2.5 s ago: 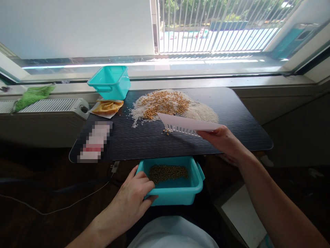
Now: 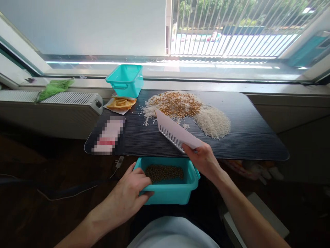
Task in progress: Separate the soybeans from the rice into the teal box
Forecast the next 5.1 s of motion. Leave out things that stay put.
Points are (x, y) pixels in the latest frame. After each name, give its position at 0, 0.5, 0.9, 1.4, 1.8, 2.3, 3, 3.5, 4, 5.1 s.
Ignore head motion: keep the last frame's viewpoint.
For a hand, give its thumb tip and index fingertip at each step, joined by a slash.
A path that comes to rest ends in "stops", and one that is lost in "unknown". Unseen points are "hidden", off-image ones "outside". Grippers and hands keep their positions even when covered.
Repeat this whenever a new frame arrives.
teal plastic box: (167, 180) (169, 180) (170, 181) (169, 180) (163, 180) (164, 180) (170, 180) (170, 180) (171, 181) (174, 181)
pale pink slotted plastic scraper: (177, 133) (197, 122) (195, 122) (192, 125) (168, 134) (194, 133) (195, 115) (192, 122) (190, 128) (199, 135)
left hand: (148, 189)/(145, 196) (152, 187)/(151, 195) (152, 188)/(150, 196) (152, 187)/(148, 196) (145, 188)/(141, 196) (147, 188)/(143, 196) (151, 186)/(148, 194) (151, 186)/(148, 194) (153, 188)/(151, 195) (156, 189)/(155, 196)
right hand: (184, 144)/(181, 144) (201, 134)/(199, 135) (199, 134)/(198, 139) (196, 137)/(194, 139) (180, 141)/(179, 143) (202, 140)/(200, 141) (204, 122)/(201, 124) (199, 129)/(197, 129) (200, 134)/(198, 135) (207, 143)/(204, 141)

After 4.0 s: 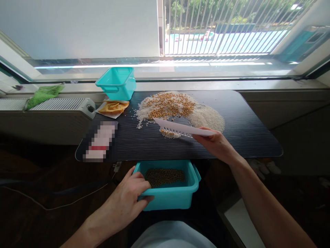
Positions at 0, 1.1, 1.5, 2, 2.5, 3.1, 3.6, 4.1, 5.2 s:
pale pink slotted plastic scraper: (184, 129) (192, 136) (192, 140) (192, 143) (175, 150) (192, 131) (188, 130) (186, 133) (179, 138)
right hand: (193, 135)/(192, 136) (201, 144)/(198, 142) (202, 147)/(199, 146) (203, 150)/(199, 149) (189, 155)/(187, 157) (199, 139)/(196, 138) (195, 138)/(191, 136) (196, 141)/(196, 145) (190, 146)/(190, 151)

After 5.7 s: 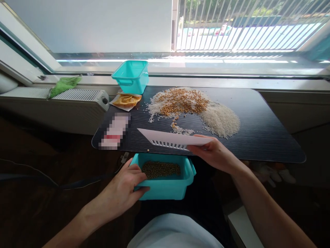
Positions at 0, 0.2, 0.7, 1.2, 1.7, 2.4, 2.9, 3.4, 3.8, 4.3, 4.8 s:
teal plastic box: (162, 176) (158, 176) (175, 180) (175, 179) (174, 179) (170, 178) (164, 176) (150, 173) (137, 173) (159, 178) (180, 181)
pale pink slotted plastic scraper: (173, 140) (152, 145) (207, 133) (195, 119) (194, 122) (168, 140) (178, 137) (149, 128) (136, 145) (192, 129) (197, 124)
left hand: (146, 184)/(142, 192) (143, 185)/(139, 191) (158, 185)/(153, 193) (155, 185)/(153, 192) (155, 184)/(152, 192) (152, 185)/(150, 192) (147, 183)/(145, 190) (136, 182)/(130, 189) (123, 181)/(117, 189) (142, 184)/(137, 193) (164, 185)/(161, 191)
right hand: (185, 146)/(185, 149) (171, 148)/(167, 152) (212, 146)/(209, 147) (202, 129)/(200, 134) (202, 131)/(200, 134) (184, 145)/(182, 148) (190, 144)/(187, 144) (165, 133)/(165, 136) (152, 145)/(152, 150) (199, 139)/(196, 138) (209, 134)/(204, 135)

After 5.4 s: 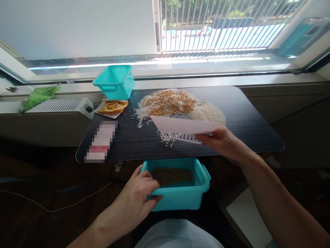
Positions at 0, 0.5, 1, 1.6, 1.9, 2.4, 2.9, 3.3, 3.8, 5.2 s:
pale pink slotted plastic scraper: (184, 128) (180, 129) (182, 132) (174, 147) (163, 148) (187, 127) (212, 117) (196, 113) (184, 116) (192, 149)
right hand: (195, 136)/(192, 138) (192, 136)/(190, 139) (194, 138)/(192, 142) (190, 150)/(188, 152) (175, 157)/(169, 154) (188, 142)/(187, 147) (213, 130)/(210, 135) (201, 125)/(200, 130) (194, 124)/(191, 124) (203, 156)/(198, 154)

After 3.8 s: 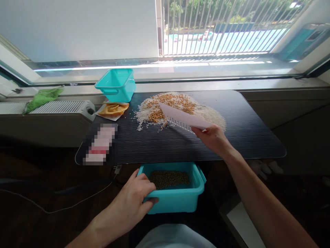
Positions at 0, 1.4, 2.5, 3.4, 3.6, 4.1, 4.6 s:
teal plastic box: (171, 187) (171, 188) (156, 187) (165, 188) stops
pale pink slotted plastic scraper: (184, 119) (191, 154) (194, 131) (175, 122) (175, 126) (177, 126) (177, 124)
left hand: (154, 196)/(150, 203) (155, 198)/(150, 207) (135, 197)/(132, 206) (143, 196)/(141, 204) (143, 196)/(140, 204) (142, 196)/(139, 205) (140, 197)/(138, 205)
right hand: (193, 128)/(191, 128) (202, 161)/(198, 158) (196, 145)/(196, 148) (184, 130)/(184, 131) (185, 132)/(184, 133) stops

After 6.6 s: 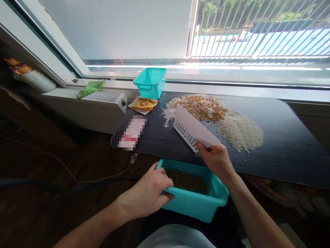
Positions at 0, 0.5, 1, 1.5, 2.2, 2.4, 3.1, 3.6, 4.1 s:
teal plastic box: (191, 189) (192, 188) (192, 188) (192, 188) (204, 195) (210, 197) (181, 187) (187, 190) (194, 192)
pale pink slotted plastic scraper: (194, 130) (241, 128) (228, 122) (216, 123) (240, 142) (244, 157) (189, 143) (217, 139) (220, 133)
left hand: (169, 194)/(165, 199) (172, 192)/(167, 195) (172, 190)/(169, 194) (171, 190)/(168, 194) (182, 195)/(179, 200) (187, 197)/(184, 202) (162, 189)/(159, 197) (165, 191)/(163, 198) (173, 193)/(169, 199)
right hand: (195, 143)/(195, 147) (239, 142)/(241, 152) (234, 133)/(234, 137) (223, 134)/(221, 135) (248, 155)/(245, 154) (254, 171)/(250, 168) (205, 150)/(202, 153) (227, 152)/(224, 151) (229, 146)/(225, 143)

